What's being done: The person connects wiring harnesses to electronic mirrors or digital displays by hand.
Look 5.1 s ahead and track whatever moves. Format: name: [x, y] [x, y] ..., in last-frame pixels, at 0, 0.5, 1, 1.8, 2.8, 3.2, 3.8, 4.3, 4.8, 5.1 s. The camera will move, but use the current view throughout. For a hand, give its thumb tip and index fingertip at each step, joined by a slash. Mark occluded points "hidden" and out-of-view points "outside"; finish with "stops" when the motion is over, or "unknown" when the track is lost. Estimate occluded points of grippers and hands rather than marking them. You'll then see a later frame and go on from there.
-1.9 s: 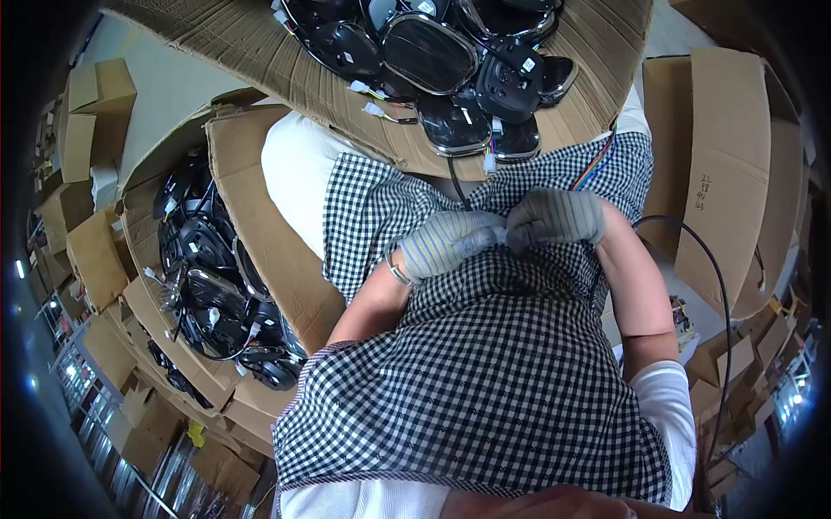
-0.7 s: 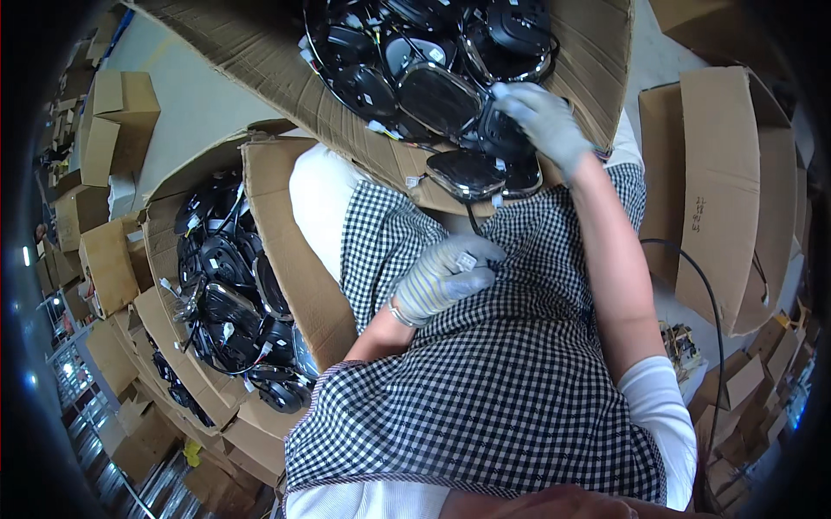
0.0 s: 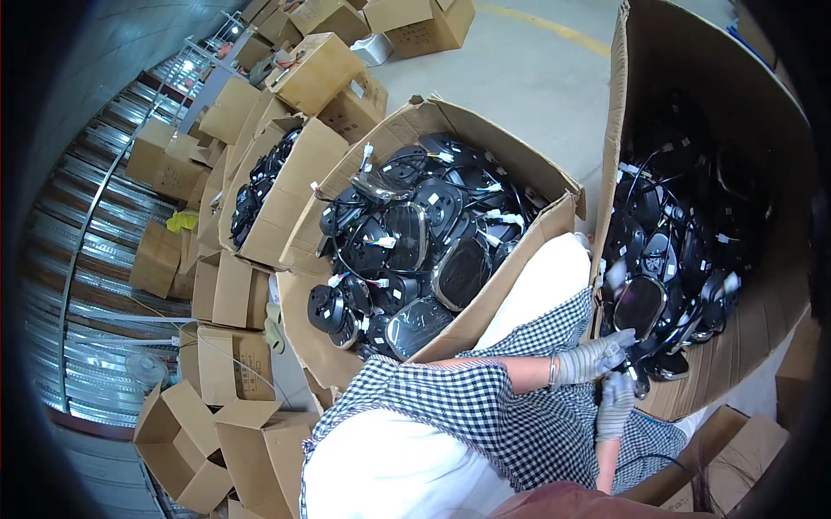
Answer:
bunch of black wired digital displays: [636, 376] [626, 346] [627, 365] [639, 376] [636, 361] [637, 354] [637, 353] [631, 348] [631, 338] [636, 337]
left hand: [623, 357]/[634, 330] [597, 339]/[604, 340] [611, 395]/[629, 366] [594, 390]/[616, 370] [586, 377]/[600, 372] [610, 372]/[619, 357] [613, 380]/[610, 390] [590, 408]/[593, 404] [611, 400]/[615, 400] [620, 379]/[618, 376]
right hand: [608, 384]/[612, 378] [598, 377]/[599, 372] [580, 390]/[578, 385] [624, 404]/[594, 416] [623, 397]/[619, 389] [602, 378]/[606, 372] [621, 400]/[620, 401] [597, 421]/[590, 425] [611, 404]/[602, 411] [643, 379]/[632, 386]

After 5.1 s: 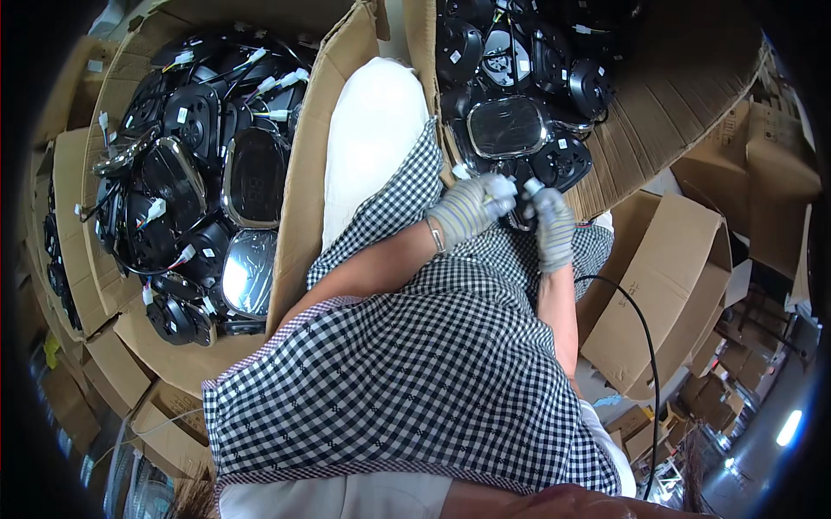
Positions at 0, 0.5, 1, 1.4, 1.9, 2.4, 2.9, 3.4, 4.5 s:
multicolored test harness with white plug: [584, 226] [591, 221] [591, 221] [591, 221] [582, 226] [606, 225] [606, 225] [606, 225] [581, 266]
bunch of black wired digital displays: [509, 149] [520, 151] [523, 145] [536, 152] [524, 168] [526, 169] [535, 158] [552, 171] [505, 177]
left hand: [513, 202]/[509, 199] [493, 172]/[501, 176] [494, 188]/[492, 170] [501, 196]/[492, 214] [486, 213]/[468, 232] [491, 228]/[492, 219] [502, 197]/[497, 182] [508, 260]/[526, 247] [475, 263]/[482, 260]
right hand: [540, 192]/[528, 202] [541, 189]/[537, 184] [543, 203]/[514, 209] [540, 204]/[529, 192] [505, 237]/[495, 228] [565, 151]/[560, 154] [567, 204]/[549, 204] [541, 275]/[512, 278] [515, 285]/[515, 300]

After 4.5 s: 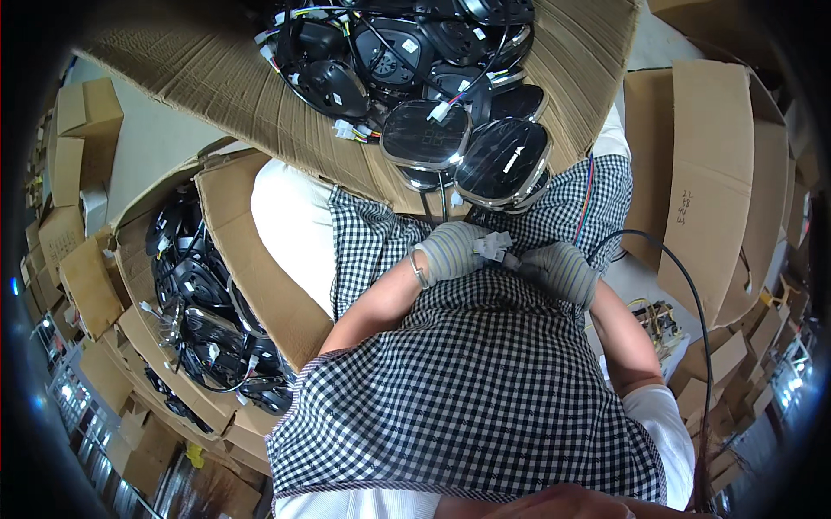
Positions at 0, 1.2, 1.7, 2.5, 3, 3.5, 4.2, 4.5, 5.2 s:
multicolored test harness with white plug: [586, 208] [572, 172] [581, 180] [586, 181] [531, 231] [546, 221] [577, 200] stops
bunch of black wired digital displays: [467, 153] [470, 112] [467, 118] [456, 128] [457, 110] [464, 122] [446, 124] [464, 112] [454, 120]
left hand: [480, 252]/[488, 243] [429, 174]/[406, 151] [463, 202]/[464, 176] [498, 238]/[495, 216] [492, 221]/[496, 218] [464, 194]/[477, 172] [378, 172]/[385, 142] [439, 170]/[431, 161] [448, 214]/[453, 189]
right hand: [516, 265]/[528, 274] [470, 195]/[473, 193] [489, 187]/[487, 214] [445, 113]/[453, 62] [518, 110]/[498, 85] [480, 23]/[470, 14] [440, 205]/[443, 200] [485, 198]/[489, 159] [464, 216]/[459, 227]

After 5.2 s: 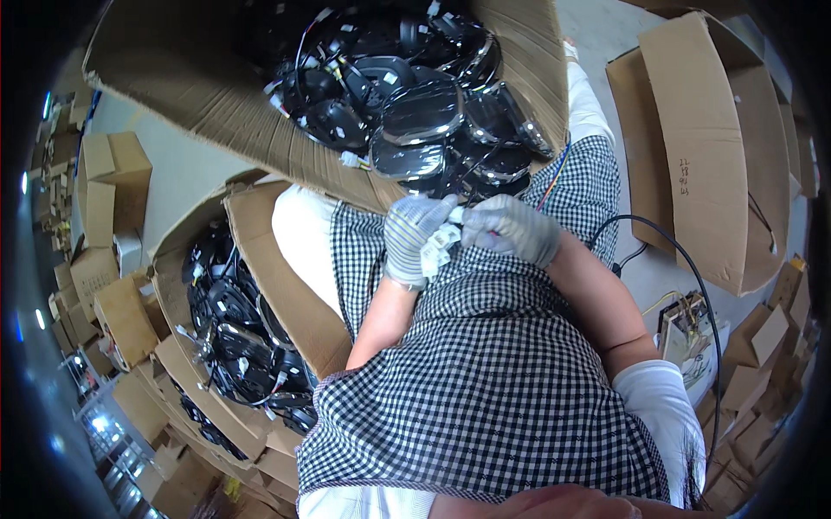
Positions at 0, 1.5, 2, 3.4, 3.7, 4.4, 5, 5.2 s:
multicolored test harness with white plug: [553, 179] [538, 183] [524, 162] [529, 181] [531, 185] [539, 180] [538, 189] [537, 189]
bunch of black wired digital displays: [457, 140] [235, 305] [225, 307] stops
left hand: [455, 226]/[455, 202] [194, 314]/[167, 297] [317, 52]/[276, 60] [453, 238]/[460, 231] [461, 241]/[454, 226] [461, 248]/[458, 233] [481, 252]/[472, 224] [476, 247]/[468, 214]
right hand: [467, 225]/[467, 239] [487, 208]/[480, 228] [449, 173]/[441, 192] [483, 214]/[483, 245] [481, 222]/[480, 253] [490, 222]/[482, 249] [485, 234]/[480, 249] [487, 234]/[480, 248]

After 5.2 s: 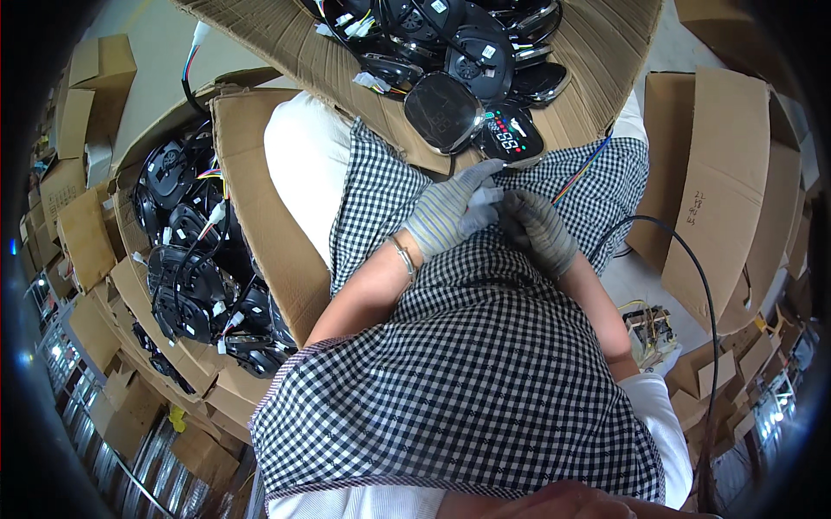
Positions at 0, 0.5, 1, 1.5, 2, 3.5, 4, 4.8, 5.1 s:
multicolored test harness with white plug: [580, 171] [598, 159] [597, 152] [610, 138] [614, 131] [609, 173] [626, 140] [626, 140] [618, 160]
bunch of black wired digital displays: [474, 123] [475, 121] [475, 122] [466, 120] [486, 121] [488, 117] [488, 116] [507, 86] [505, 93]
left hand: [496, 211]/[493, 173] [486, 192]/[492, 176] [489, 191]/[492, 195] [488, 176]/[495, 184] [491, 173]/[491, 159] [500, 208]/[505, 188] [511, 215]/[507, 198] [511, 197]/[522, 163] [507, 180]/[505, 161]
right hand: [514, 201]/[498, 213] [526, 184]/[518, 171] [525, 196]/[510, 189] [529, 157]/[520, 156] [451, 63]/[451, 64] [528, 212]/[515, 196] [543, 64]/[541, 71] [517, 211]/[508, 196] [570, 182]/[562, 194]

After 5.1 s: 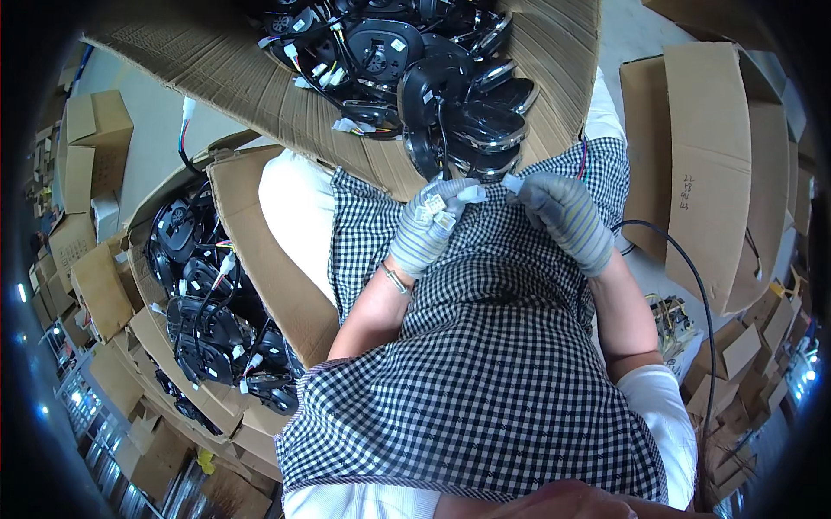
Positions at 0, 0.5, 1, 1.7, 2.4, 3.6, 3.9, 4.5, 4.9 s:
multicolored test harness with white plug: [582, 161] [582, 167] [597, 175] [546, 100] [546, 100] [584, 162] [585, 164] [561, 221] [545, 198]
bunch of black wired digital displays: [457, 123] [465, 131] [467, 135] [459, 146] [463, 122] [463, 130] [458, 126] [456, 118] [462, 120]
left hand: [470, 202]/[470, 184] [488, 236]/[487, 224] [506, 247]/[503, 228] [470, 191]/[486, 195] [460, 185]/[473, 176] [471, 198]/[480, 201] [465, 201]/[474, 193] [515, 240]/[521, 213] [495, 217]/[507, 196]
right hand: [524, 193]/[523, 206] [518, 216]/[514, 212] [533, 231]/[536, 233] [371, 88]/[385, 94] [495, 227]/[493, 218] [500, 210]/[505, 223] [491, 204]/[499, 223] [468, 84]/[488, 47] [510, 111]/[519, 81]

